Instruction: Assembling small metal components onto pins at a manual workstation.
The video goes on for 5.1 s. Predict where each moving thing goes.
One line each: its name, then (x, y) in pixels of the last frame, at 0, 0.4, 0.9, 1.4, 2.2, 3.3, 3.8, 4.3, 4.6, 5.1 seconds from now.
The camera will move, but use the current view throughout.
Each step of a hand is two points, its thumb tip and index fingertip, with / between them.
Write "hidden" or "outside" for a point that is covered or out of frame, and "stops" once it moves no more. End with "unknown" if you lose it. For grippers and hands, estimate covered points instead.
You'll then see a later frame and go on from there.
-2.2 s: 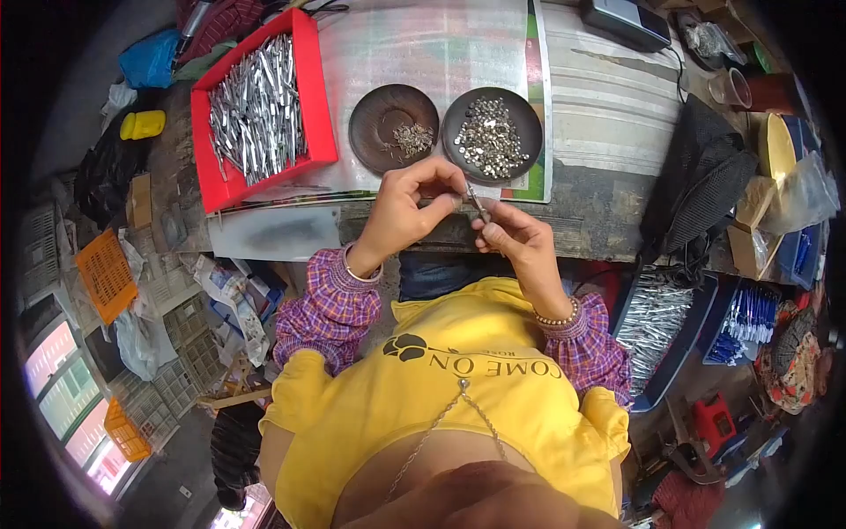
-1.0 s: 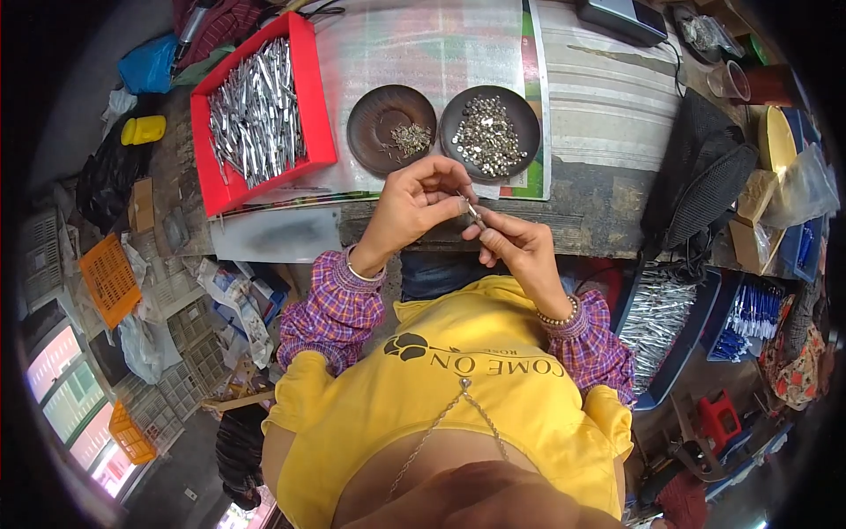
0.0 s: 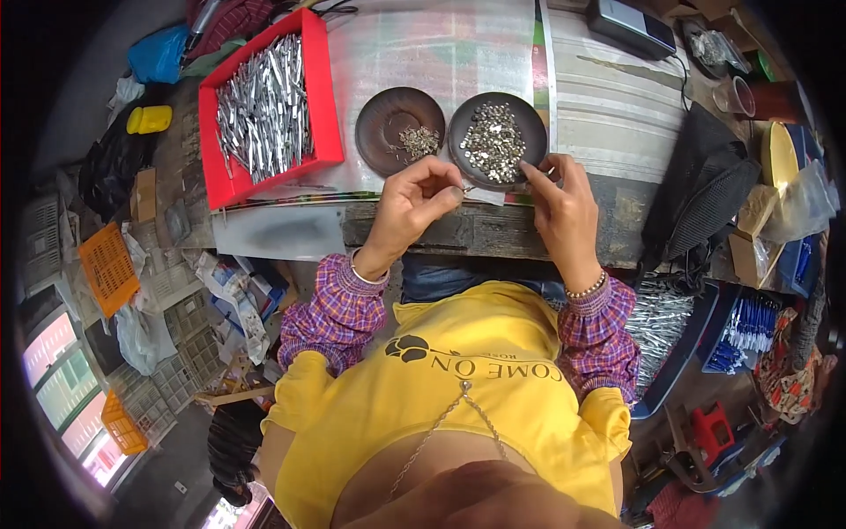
slim silver metal strip: (464, 190) (462, 191) (468, 201) (482, 202) (496, 208) (497, 207) (492, 209) hidden hidden hidden
left hand: (458, 195)/(460, 184) (454, 192)/(461, 175) (462, 202)/(470, 183) (472, 211)/(481, 195) (487, 218)/(497, 204) (485, 215)/(495, 200) (485, 215)/(496, 201) (291, 236)/(290, 231) (315, 224)/(310, 229) (381, 217)/(385, 212)
right hand: (544, 192)/(531, 165) (533, 188)/(529, 172) (496, 210)/(490, 203) (493, 207)/(487, 199) (502, 210)/(503, 208) (511, 197)/(507, 184) (517, 193)/(508, 182) (497, 208)/(489, 203) (488, 216)/(479, 211) (466, 233)/(460, 225)

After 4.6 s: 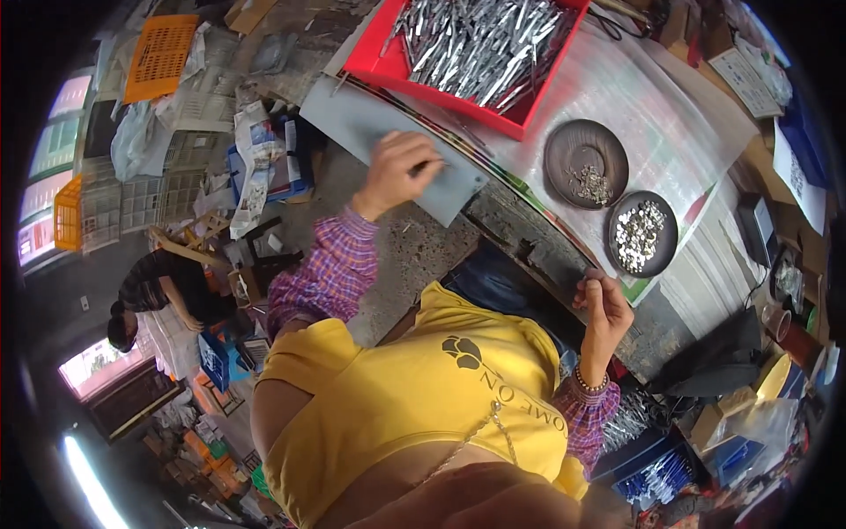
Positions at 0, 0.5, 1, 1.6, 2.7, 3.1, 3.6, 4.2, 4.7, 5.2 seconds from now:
slim silver metal strip: hidden hidden (596, 292) (577, 472) hidden hidden hidden hidden hidden hidden
slim silver metal strip: hidden hidden hidden hidden hidden hidden (497, 63) (590, 284) (589, 291) (583, 290)
left hand: (440, 164)/(434, 164) (524, 217)/(529, 214) (588, 279)/(596, 270) (601, 289)/(604, 289) (519, 52)/(539, 41) (520, 64)/(533, 56) (470, 40)/(480, 31) (593, 218)/(619, 212) (587, 178)/(592, 172) (590, 216)/(597, 210)
right hand: (594, 282)/(589, 272) (572, 282)/(568, 271) (594, 313)/(605, 300) (585, 477)/(583, 472) (649, 389)/(654, 377) (599, 321)/(597, 313) (573, 312)/(568, 303) (591, 297)/(574, 280) (602, 297)/(587, 277) (592, 285)/(582, 264)

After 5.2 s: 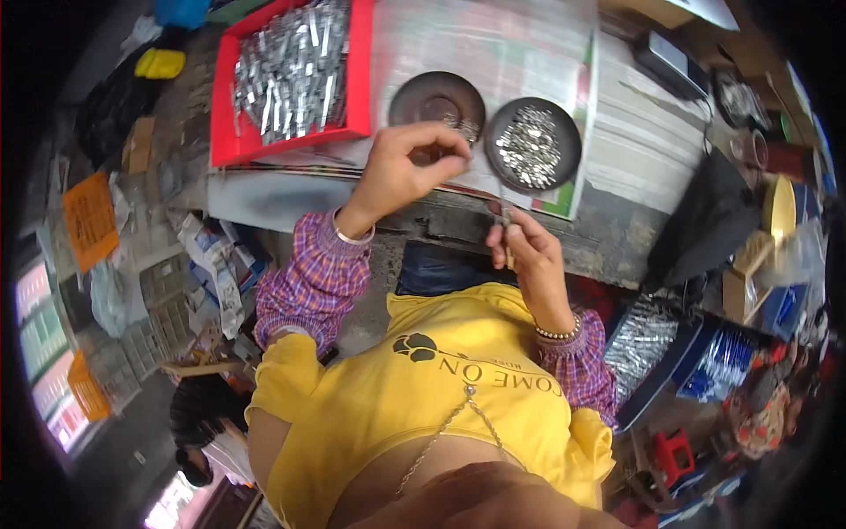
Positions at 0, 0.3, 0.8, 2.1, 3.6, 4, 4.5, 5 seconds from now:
slim silver metal strip: (506, 234) (503, 234) (502, 236) (493, 220) (515, 209) (515, 218) (522, 226) (515, 209)
left hand: (460, 164)/(464, 154) (483, 198)/(491, 192) (479, 199)/(487, 196) (483, 212)/(486, 202) (505, 218)/(517, 201) (506, 224)/(519, 210) (509, 232)/(522, 223) (500, 217)/(515, 204)
right hand: (510, 224)/(493, 209) (508, 233)/(492, 213) (503, 239)/(491, 211) (496, 244)/(493, 211) (530, 221)/(533, 211) (527, 223)/(537, 214) (529, 224)/(533, 206) (527, 213)/(521, 208)

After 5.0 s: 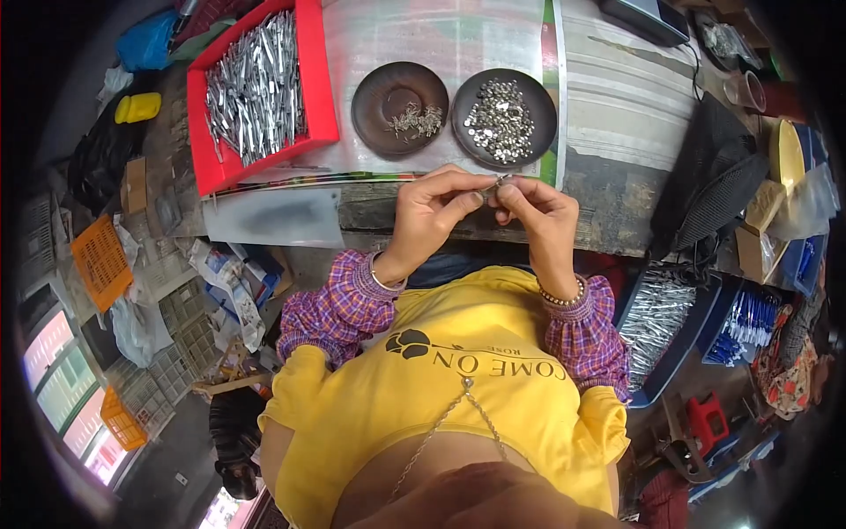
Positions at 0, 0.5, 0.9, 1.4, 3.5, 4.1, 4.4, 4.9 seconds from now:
slim silver metal strip: (492, 188) (496, 193) (498, 194) (496, 194) (453, 203) (503, 188) (530, 251) (633, 361)
left hand: (477, 199)/(490, 183) (486, 203)/(496, 187) (490, 203)/(497, 185) (490, 204)/(498, 188) (443, 191)/(446, 187) (493, 190)/(499, 172) (509, 207)/(510, 194) (511, 207)/(510, 207)
right hand: (506, 191)/(500, 186) (510, 190)/(511, 175) (528, 181)/(526, 170) (509, 195)/(514, 197) (468, 221)/(475, 206) (506, 213)/(510, 196) (571, 223)/(556, 213) (651, 361)/(648, 351)

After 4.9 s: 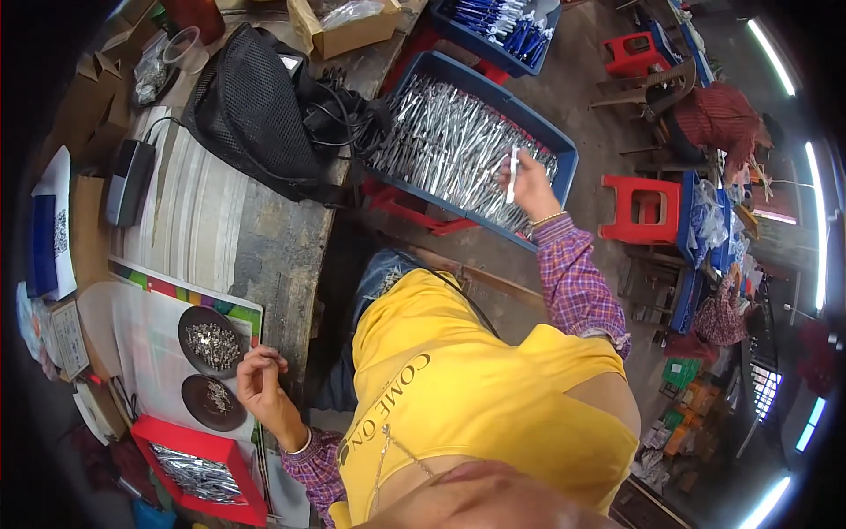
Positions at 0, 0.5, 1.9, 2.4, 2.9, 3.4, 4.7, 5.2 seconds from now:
slim silver metal strip: hidden hidden hidden (247, 425) (289, 365) (291, 349) (287, 362) (292, 365)
left hand: (270, 359)/(268, 363) (272, 362)/(266, 361) (206, 441)/(207, 448) (247, 439)/(241, 430) (249, 393)/(241, 386) (223, 397)/(215, 392) (264, 373)/(255, 368) (263, 374)/(256, 371)
right hand: (518, 151)/(505, 153) (532, 159)/(530, 156) (327, 356)/(317, 359) (293, 380)/(283, 382) (273, 351)/(280, 357) (280, 344)/(279, 351) (286, 359)/(276, 358) (289, 362)/(275, 359)

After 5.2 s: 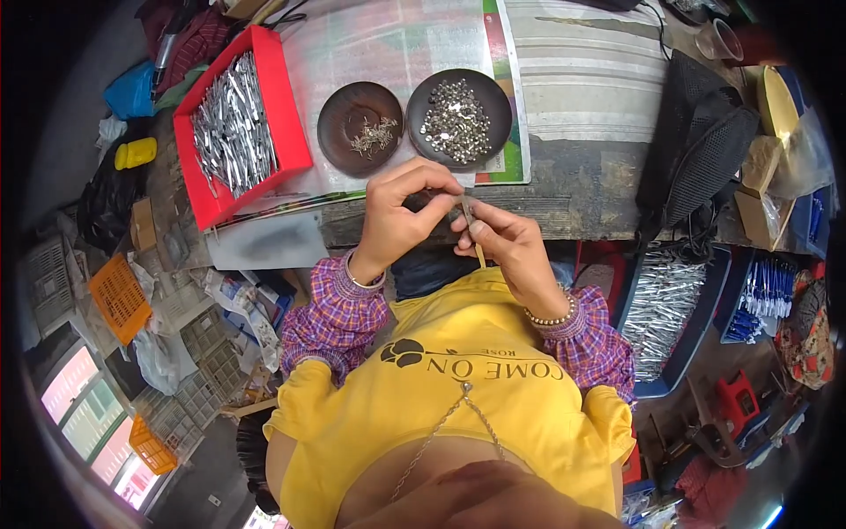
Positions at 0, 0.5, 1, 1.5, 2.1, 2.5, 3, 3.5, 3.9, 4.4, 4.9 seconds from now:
slim silver metal strip: (473, 230) (466, 214) (427, 202) (398, 180) (448, 186) (473, 202) (477, 209) (477, 202) stops
left hand: (448, 197)/(453, 189) (450, 204)/(443, 182) (425, 200)/(428, 182) (396, 181)/(399, 169) (435, 197)/(440, 170) (462, 213)/(469, 194) (464, 221)/(474, 205) (465, 212)/(474, 194) (466, 209)/(474, 192) (469, 215)/(478, 194) (471, 217)/(478, 197)
right hand: (474, 225)/(460, 201) (477, 233)/(461, 207) (480, 217)/(474, 192) (468, 175)/(469, 167) (469, 201)/(468, 187) (484, 209)/(489, 196) (487, 206)/(490, 191) (491, 199)/(483, 197) (487, 200)/(480, 197) (487, 198)/(487, 180) (478, 208)/(479, 186)

